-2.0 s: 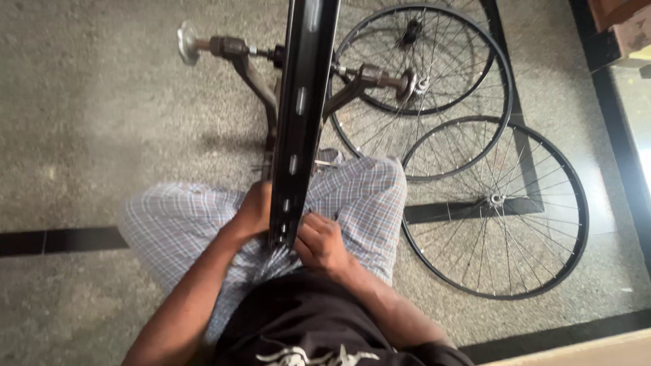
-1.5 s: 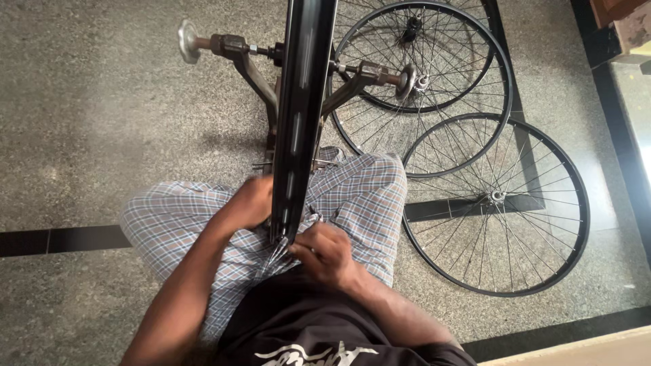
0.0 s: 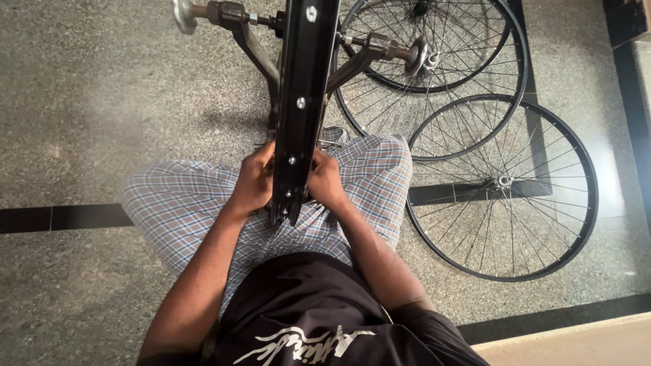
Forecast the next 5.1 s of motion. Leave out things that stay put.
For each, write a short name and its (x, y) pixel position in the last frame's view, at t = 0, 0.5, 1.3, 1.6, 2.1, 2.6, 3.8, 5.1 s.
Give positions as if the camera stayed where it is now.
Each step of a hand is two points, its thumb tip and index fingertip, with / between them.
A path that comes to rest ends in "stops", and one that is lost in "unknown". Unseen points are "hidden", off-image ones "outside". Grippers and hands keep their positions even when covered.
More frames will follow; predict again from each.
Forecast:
left hand: (281, 159)/(290, 135) (293, 174)/(286, 171) (295, 182)/(287, 175) (277, 205)/(297, 197) (295, 142)/(291, 136) (298, 176)/(298, 168) (293, 176)/(289, 172) (288, 205)/(296, 195)
right hand: (296, 164)/(295, 154) (297, 196)/(295, 185) (294, 212)/(295, 207) (288, 237)/(289, 224) (300, 220)/(301, 214) (300, 191)/(299, 170) (304, 179)/(302, 172) (287, 241)/(293, 230)

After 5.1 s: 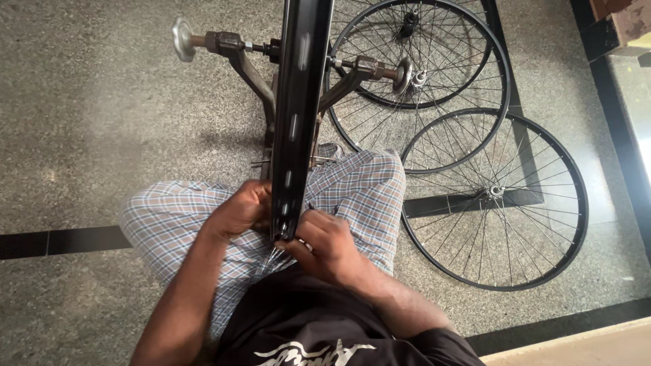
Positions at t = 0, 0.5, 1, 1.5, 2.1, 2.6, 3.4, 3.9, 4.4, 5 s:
black bicycle wheel: (296, 112) (291, 110) (290, 111) (284, 110) (291, 111) (292, 114) (296, 112) (296, 108) (302, 100) (302, 102)
left hand: (285, 212)/(292, 202) (290, 142)/(286, 146) (296, 183)/(285, 172) (289, 173)/(290, 161) (281, 181)/(288, 180) (291, 179)/(285, 179) (284, 204)/(295, 198) (290, 183)/(281, 170) (274, 165)/(274, 136) (276, 155)/(279, 132)
right hand: (285, 247)/(290, 236) (305, 195)/(302, 186) (292, 197)/(286, 179) (295, 170)/(290, 163) (296, 187)/(288, 184) (294, 168)/(293, 163) (295, 166)/(289, 172) (296, 195)/(291, 175) (314, 157)/(311, 148) (316, 129)/(318, 122)

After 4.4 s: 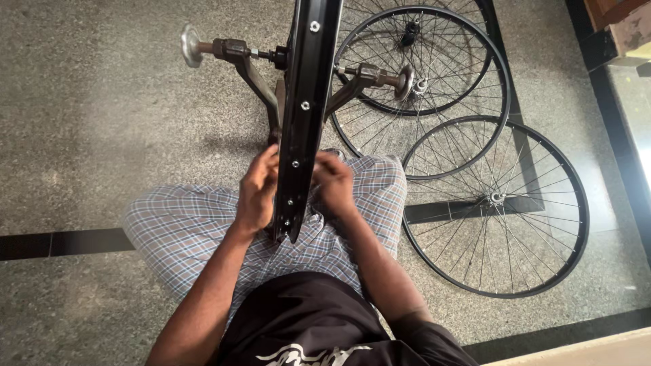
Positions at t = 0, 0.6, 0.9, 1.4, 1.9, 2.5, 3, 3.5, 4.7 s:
black bicycle wheel: (304, 114) (304, 115) (305, 115) (307, 118) (306, 117) (296, 118) (299, 116) (295, 116) (288, 115)
left hand: (277, 177)/(277, 148) (279, 167)/(281, 144) (255, 105)/(257, 18) (240, 187)/(255, 198) (269, 209)/(265, 212) (268, 203)/(265, 196) (270, 208)/(272, 196) (276, 210)/(274, 189) (277, 240)/(266, 233)
right hand: (315, 169)/(312, 159) (316, 141)/(318, 135) (319, 136)/(317, 134) (323, 130)/(318, 127) (319, 134)/(316, 128) (311, 134)/(315, 132) (312, 131)/(313, 127) (312, 133)/(315, 132) (309, 132)/(315, 132)

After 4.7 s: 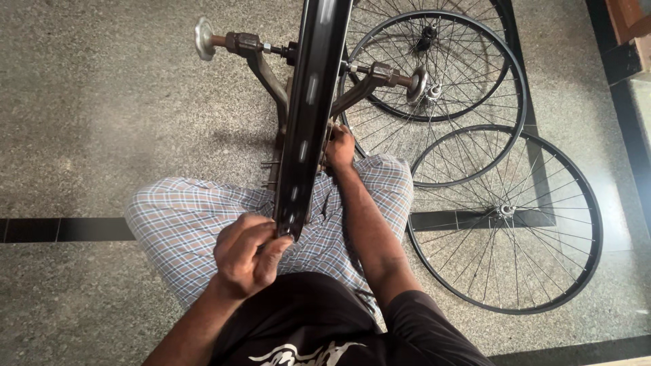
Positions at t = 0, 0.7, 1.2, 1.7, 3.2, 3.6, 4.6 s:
black bicycle wheel: (309, 114) (306, 114) (294, 122) (298, 122) (294, 123) (290, 121) (296, 124)
small metal spoke wrench: hidden hidden (311, 166) (308, 188) (307, 198) (306, 182) (310, 197)
left hand: (290, 238)/(279, 231) (285, 217)/(293, 209) (287, 181)/(286, 173) (298, 196)/(298, 186) (308, 172)/(306, 159) (308, 160)/(311, 162) (304, 183)/(300, 180)
right hand: (324, 131)/(330, 131) (327, 134)/(328, 130) (309, 168)/(308, 158) (301, 197)/(299, 188) (311, 197)/(306, 191) (314, 180)/(309, 169) (306, 199)/(304, 190)

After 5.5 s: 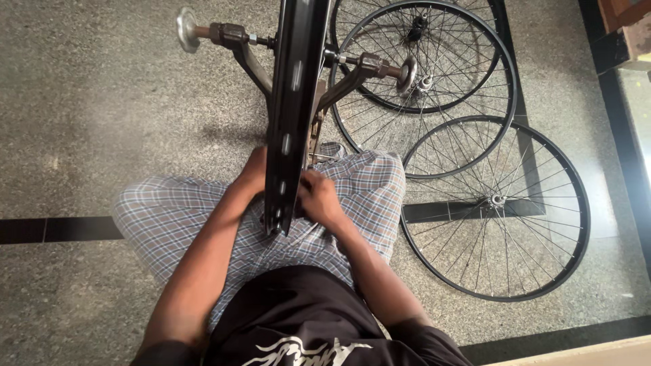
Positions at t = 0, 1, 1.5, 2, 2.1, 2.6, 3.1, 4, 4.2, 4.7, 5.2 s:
left hand: (293, 160)/(290, 158) (297, 156)/(293, 140) (302, 177)/(293, 156) (285, 182)/(292, 174) (289, 182)/(292, 174) (275, 202)/(284, 195) (293, 170)/(289, 166) (302, 170)/(288, 130) (279, 167)/(288, 149) (286, 177)/(295, 174) (295, 173)/(290, 165)
right hand: (295, 184)/(297, 176) (309, 170)/(304, 161) (293, 171)/(292, 173) (300, 186)/(299, 180) (298, 196)/(296, 186) (290, 229)/(288, 217) (293, 178)/(289, 162) (295, 170)/(294, 170) (290, 171)/(289, 163) (305, 182)/(300, 179) (295, 184)/(291, 171)

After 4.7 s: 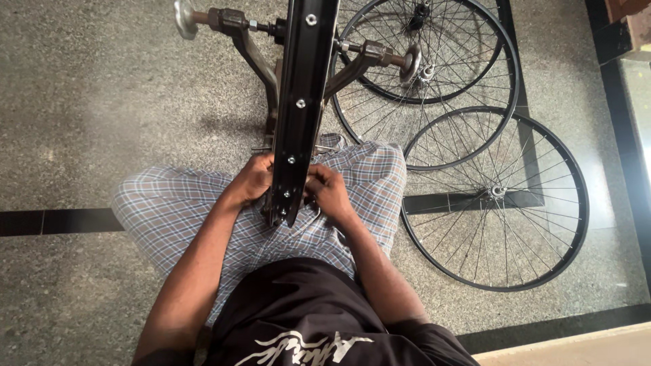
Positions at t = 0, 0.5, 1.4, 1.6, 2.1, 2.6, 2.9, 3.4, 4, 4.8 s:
black bicycle wheel: (300, 104) (300, 103) (308, 100) (310, 99) (309, 99) (351, 92) (351, 92) (351, 92) (328, 103) (325, 104)
left hand: (287, 173)/(295, 170) (296, 169)/(290, 161) (291, 171)/(288, 141) (286, 155)/(277, 135) (292, 162)/(286, 134) (383, 312)/(389, 285) (420, 357)/(432, 316) (309, 324)/(296, 235) (265, 151)/(301, 85) (273, 182)/(272, 181)
right hand: (305, 177)/(300, 174) (295, 180)/(291, 167) (298, 185)/(294, 178) (297, 182)/(295, 174) (345, 127)/(344, 115) (356, 119)/(352, 116) (357, 116)/(350, 110) (369, 117)/(351, 112) (340, 114)/(321, 112) (328, 115)/(322, 117)

